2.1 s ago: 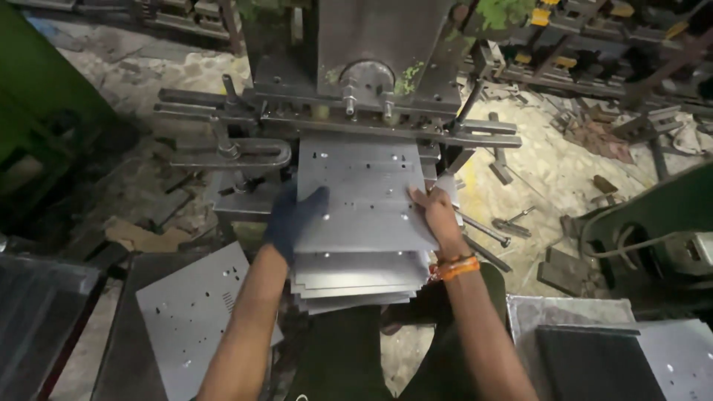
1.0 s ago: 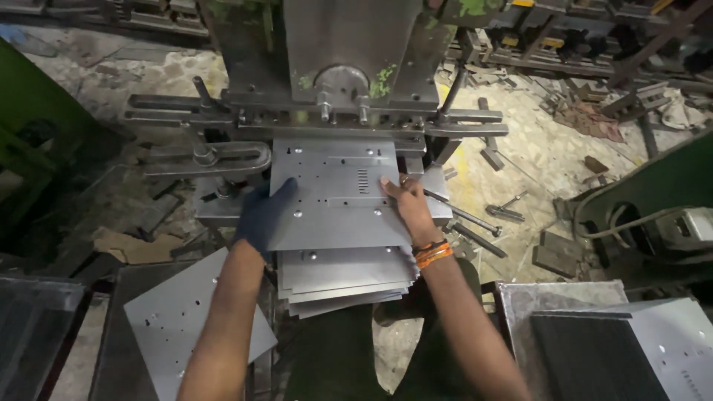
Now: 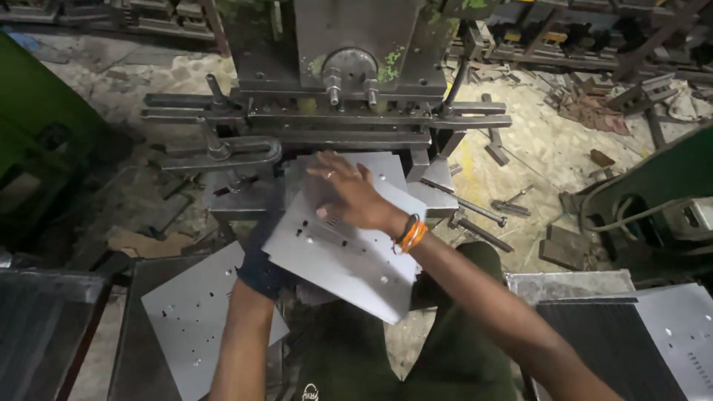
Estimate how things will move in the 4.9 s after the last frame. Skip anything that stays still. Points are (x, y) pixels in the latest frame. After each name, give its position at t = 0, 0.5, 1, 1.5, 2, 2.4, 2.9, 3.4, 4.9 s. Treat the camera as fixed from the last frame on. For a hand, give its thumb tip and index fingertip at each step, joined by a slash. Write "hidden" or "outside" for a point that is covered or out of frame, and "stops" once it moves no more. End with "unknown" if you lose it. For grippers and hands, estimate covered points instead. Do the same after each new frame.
perforated metal sheet: (345, 243) (355, 188) (342, 184) (347, 183) (346, 212) (346, 212) (346, 212) (346, 212) hidden
perforated metal sheet: (204, 317) (204, 317) (204, 317) (204, 317) (204, 317) (206, 320) (205, 320) (203, 315) (334, 245)
left hand: (284, 205)/(302, 193) (308, 203)/(312, 194) (291, 183)/(301, 178) (297, 194)/(302, 186) (170, 316)/(168, 312) (158, 351)/(151, 373) (161, 341)/(137, 362) (174, 333)/(141, 355) (286, 270)/(285, 249)
right hand: (320, 216)/(311, 169) (405, 179)/(409, 186) (389, 170)/(397, 168) (394, 174)/(407, 175) (238, 314)/(237, 291) (247, 304)/(254, 291) (236, 324)/(239, 302) (236, 317)/(236, 302) (380, 236)/(384, 219)

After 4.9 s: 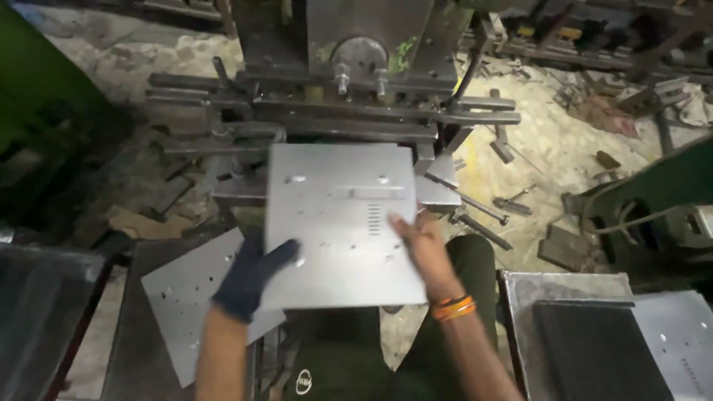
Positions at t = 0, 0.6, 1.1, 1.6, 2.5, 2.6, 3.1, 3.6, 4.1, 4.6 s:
perforated metal sheet: (343, 223) (361, 165) (355, 167) (354, 163) (365, 181) (366, 167) (360, 162) (356, 165) (365, 211) hidden
bunch of perforated metal sheets: (365, 237) (365, 237) (365, 237) (365, 237) (365, 237) (365, 237) (365, 237) (365, 237) (363, 222) (362, 207)
left hand: (294, 244)/(293, 224) (316, 161)/(319, 159) (311, 159)/(313, 156) (305, 158)/(308, 148) (326, 179)/(333, 170) (319, 163)/(328, 159) (305, 146)/(312, 144) (304, 152)/(310, 149) (288, 194)/(270, 181) (327, 190)/(303, 172)
right hand: (391, 217)/(394, 200) (408, 152)/(407, 149) (403, 149)/(400, 143) (393, 152)/(420, 143) (416, 164)/(430, 153) (413, 162)/(416, 158) (406, 139)/(413, 136) (405, 145)/(404, 144) (428, 187)/(433, 183) (405, 198)/(406, 196)

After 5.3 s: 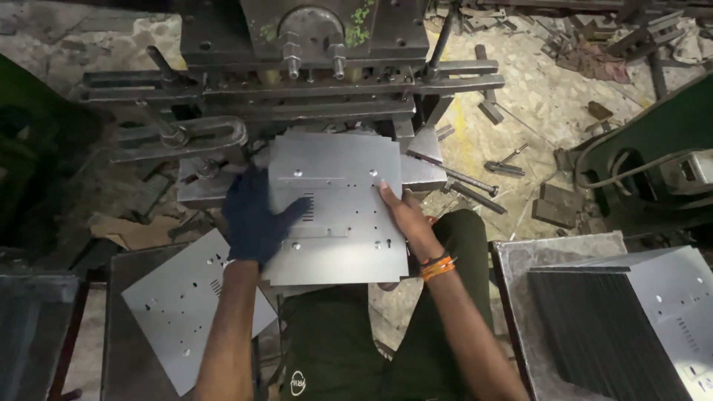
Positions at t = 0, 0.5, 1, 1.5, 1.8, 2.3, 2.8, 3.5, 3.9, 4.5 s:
bunch of perforated metal sheets: (338, 212) (352, 227) (352, 231) (364, 240) (374, 248) (411, 251) (411, 243) (405, 232) (417, 231) (413, 215)
left hand: (306, 203)/(263, 163) (327, 214)/(289, 172) (329, 223)/(292, 173) (338, 220)/(316, 174) (323, 201)/(304, 173) (332, 204)/(326, 178) (351, 202)/(329, 172) (358, 189)/(326, 158) (374, 170)/(366, 163) (366, 159)/(329, 143)
right hand: (384, 184)/(391, 187) (403, 214)/(399, 211) (403, 205)/(400, 204) (415, 225)/(419, 224) (422, 241)/(422, 235) (464, 246)/(461, 239) (462, 234)/(461, 230) (450, 220)/(449, 214) (462, 225)/(466, 217) (467, 217)/(477, 200)

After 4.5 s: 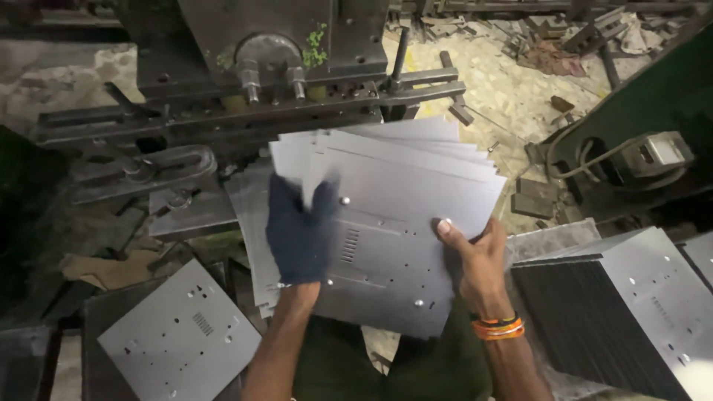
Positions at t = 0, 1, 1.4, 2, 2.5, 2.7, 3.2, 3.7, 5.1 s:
bunch of perforated metal sheets: (384, 232) (338, 226) (327, 224) (434, 255) (700, 305) (671, 299) (664, 295) (662, 290) outside
left hand: (331, 183)/(296, 171) (269, 242)/(243, 203) (242, 238)/(230, 219) (357, 262)/(351, 243) (658, 309)/(662, 310) (607, 301)/(617, 303) (640, 327)/(649, 292) (639, 266)/(675, 280) (578, 255)/(587, 255)
right hand: (439, 225)/(447, 207) (394, 214)/(415, 183) (384, 215)/(393, 197) (483, 227)/(489, 252) outside (681, 261)/(699, 257) (678, 254)/(682, 262) (664, 256)/(680, 269) (621, 218)/(639, 201)

